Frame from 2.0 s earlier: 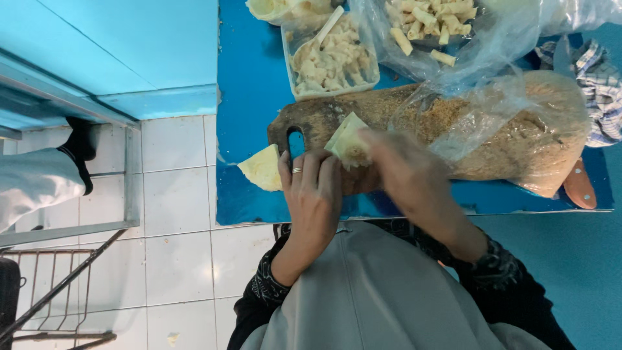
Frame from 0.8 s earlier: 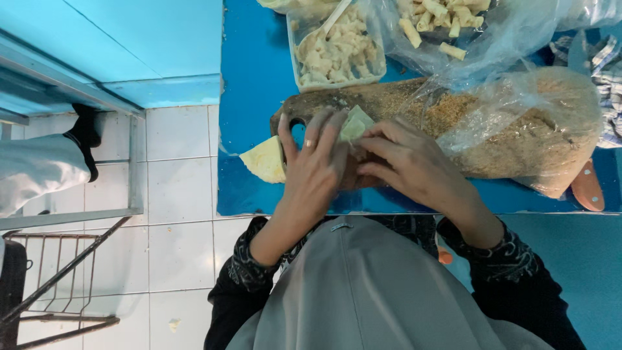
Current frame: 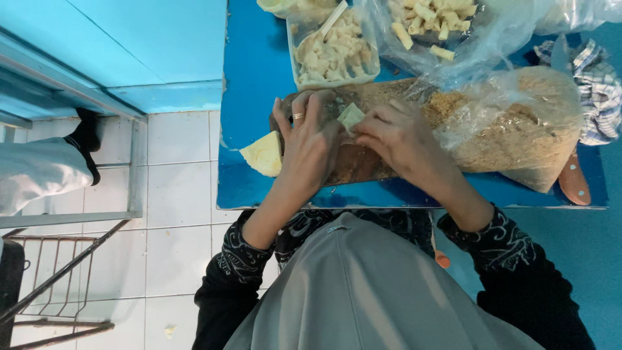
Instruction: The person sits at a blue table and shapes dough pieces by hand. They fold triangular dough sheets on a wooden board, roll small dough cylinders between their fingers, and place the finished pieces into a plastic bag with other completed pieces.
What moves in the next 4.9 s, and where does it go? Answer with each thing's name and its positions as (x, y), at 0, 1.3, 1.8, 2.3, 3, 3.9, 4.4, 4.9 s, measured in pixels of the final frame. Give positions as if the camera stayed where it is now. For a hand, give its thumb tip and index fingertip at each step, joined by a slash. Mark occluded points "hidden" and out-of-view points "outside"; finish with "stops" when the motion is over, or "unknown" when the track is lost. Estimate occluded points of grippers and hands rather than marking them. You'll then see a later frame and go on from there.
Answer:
triangular dough sheet / small roll: (351, 120) (349, 112) (352, 115) (355, 119) (286, 165) hidden hidden hidden
left hand: (340, 137)/(335, 132) (336, 133)/(339, 116) (336, 140)/(331, 118) (334, 139)/(324, 114) (290, 170)/(290, 149) (310, 151)/(318, 147) (335, 216)/(342, 209) (333, 191)/(348, 176)
right hand: (359, 140)/(358, 131) (355, 127)/(354, 121) (350, 93)/(365, 89) (367, 126)/(360, 117) (376, 130)/(364, 113) (351, 78)/(364, 72) (363, 111)/(362, 93) (387, 85)/(367, 75)

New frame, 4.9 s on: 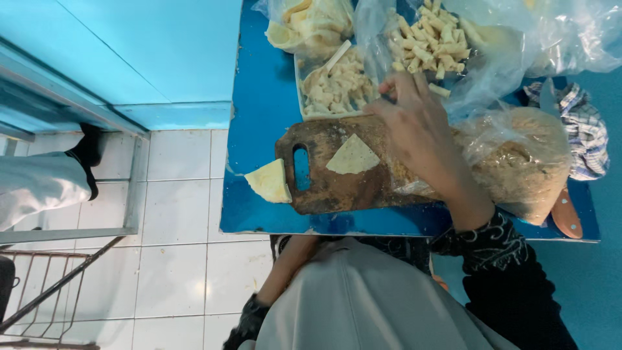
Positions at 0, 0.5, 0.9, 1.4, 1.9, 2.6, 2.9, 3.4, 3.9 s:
triangular dough sheet / small roll: hidden hidden hidden hidden hidden (284, 260) (342, 196) (356, 181) (366, 192)
left hand: (332, 214)/(347, 199) (333, 225)/(338, 200) (330, 223)/(336, 206) (335, 225)/(342, 206) (323, 216)/(327, 201) (277, 267)/(280, 253) (338, 205)/(339, 188) (349, 191)/(350, 175) (360, 200)/(363, 184)
right hand: (386, 116)/(368, 107) (364, 110)/(358, 106) (361, 104)/(364, 104) (388, 210)/(378, 184) (427, 219)/(425, 197) (406, 208)/(397, 188) (389, 202)/(390, 174) (390, 186)/(375, 183) (392, 185)/(392, 154)

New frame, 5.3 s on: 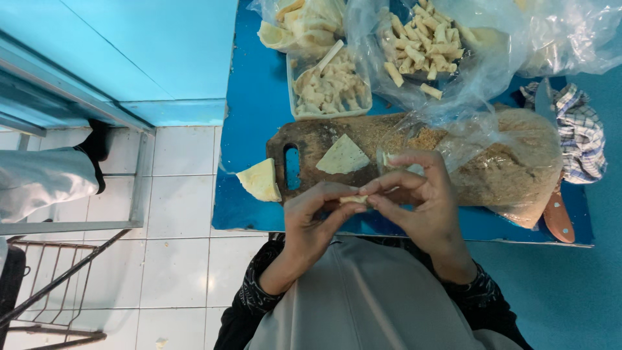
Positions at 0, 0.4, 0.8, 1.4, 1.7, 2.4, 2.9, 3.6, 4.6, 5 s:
triangular dough sheet / small roll: (354, 199) (353, 199) (354, 197) (361, 194) (364, 193) (411, 48) hidden hidden hidden hidden
left hand: (358, 207)/(355, 193) (357, 209)/(357, 190) (349, 203)/(351, 191) (350, 198)/(359, 188) (356, 201)/(363, 186) (423, 48)/(424, 29) (322, 159)/(314, 147) (334, 166)/(327, 158) (333, 166)/(328, 158) (333, 166)/(330, 162)
right hand: (376, 198)/(394, 162) (371, 199)/(396, 165) (374, 204)/(389, 180) (383, 189)/(410, 163) (379, 201)/(407, 177) (468, 171)/(481, 154) (364, 163)/(350, 130) (396, 142)/(367, 112) (392, 141)/(368, 111) (390, 137)/(366, 117)

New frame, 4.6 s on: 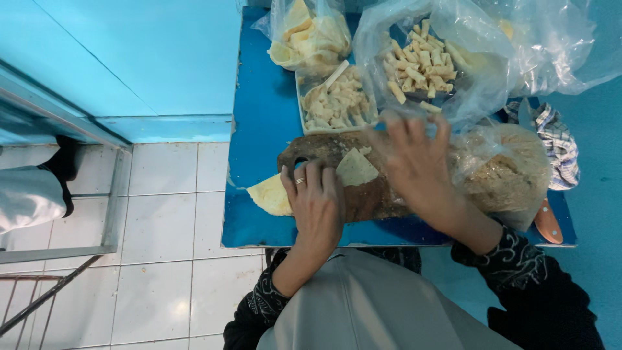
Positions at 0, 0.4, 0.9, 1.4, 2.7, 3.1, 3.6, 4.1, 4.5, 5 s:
left hand: (335, 180)/(330, 172) (335, 179)/(331, 176) (333, 181)/(330, 172) (332, 180)/(332, 165) (340, 186)/(347, 167) (345, 182)/(348, 164) (347, 180)/(347, 168) (343, 177)/(342, 163) (340, 163)/(341, 154) (339, 181)/(341, 169)
right hand: (392, 154)/(369, 126) (390, 151)/(367, 132) (372, 147)/(372, 133) (415, 153)/(402, 138) (386, 182)/(374, 169) (371, 172)/(366, 165) (368, 175)/(364, 165) (360, 188)/(362, 172) (357, 165)/(359, 150) (358, 183)/(357, 174)

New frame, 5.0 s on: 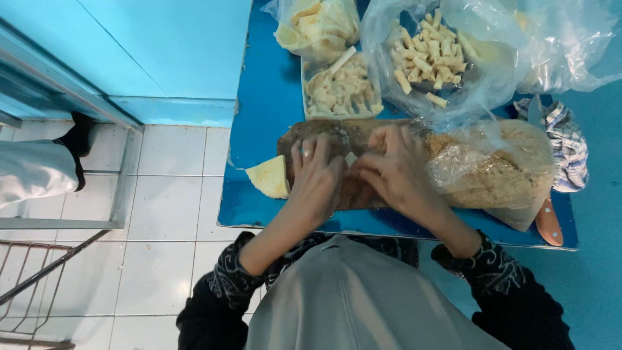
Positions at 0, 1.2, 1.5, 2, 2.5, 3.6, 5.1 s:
triangular dough sheet / small roll: (351, 159) (348, 161) (352, 150) (342, 169) hidden hidden hidden
stack of triangular dough sheets: (269, 177) (269, 177) (269, 177) (269, 177) (276, 181) (363, 178) (365, 164)
left hand: (340, 171)/(343, 158) (295, 168)/(288, 145) (256, 172)/(245, 156) (258, 172)/(246, 155) (276, 177)/(264, 167) (338, 182)/(343, 162) (336, 173)/(344, 155)
right hand: (359, 174)/(359, 165) (353, 151)/(358, 140) (353, 126)/(370, 124) (342, 174)/(345, 165) (327, 196)/(325, 150) (367, 173)/(366, 131) (363, 187)/(368, 174)

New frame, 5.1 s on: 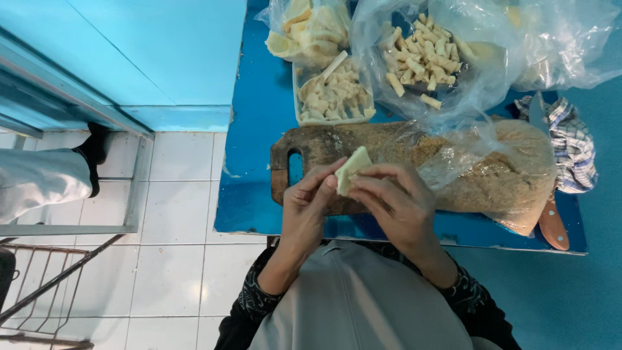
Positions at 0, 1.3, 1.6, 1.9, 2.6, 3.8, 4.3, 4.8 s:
stack of triangular dough sheets: (353, 170) (350, 176) (342, 178) (341, 182) (230, 174) (331, 183) stops
thin torn dough sheet: hidden hidden (365, 175) (364, 174) (571, 185) (536, 122) stops
left hand: (332, 178)/(341, 159) (352, 203)/(347, 195) (335, 196)/(334, 192) (332, 200)/(329, 196) (189, 184)/(204, 171) (327, 198)/(333, 193) (341, 201)/(331, 190) (337, 199)/(324, 185)
right hand: (359, 191)/(363, 178) (366, 188)/(371, 181) (383, 170)/(379, 166) (372, 181)/(379, 163) (578, 193)/(595, 180) (358, 189)/(353, 182) stops

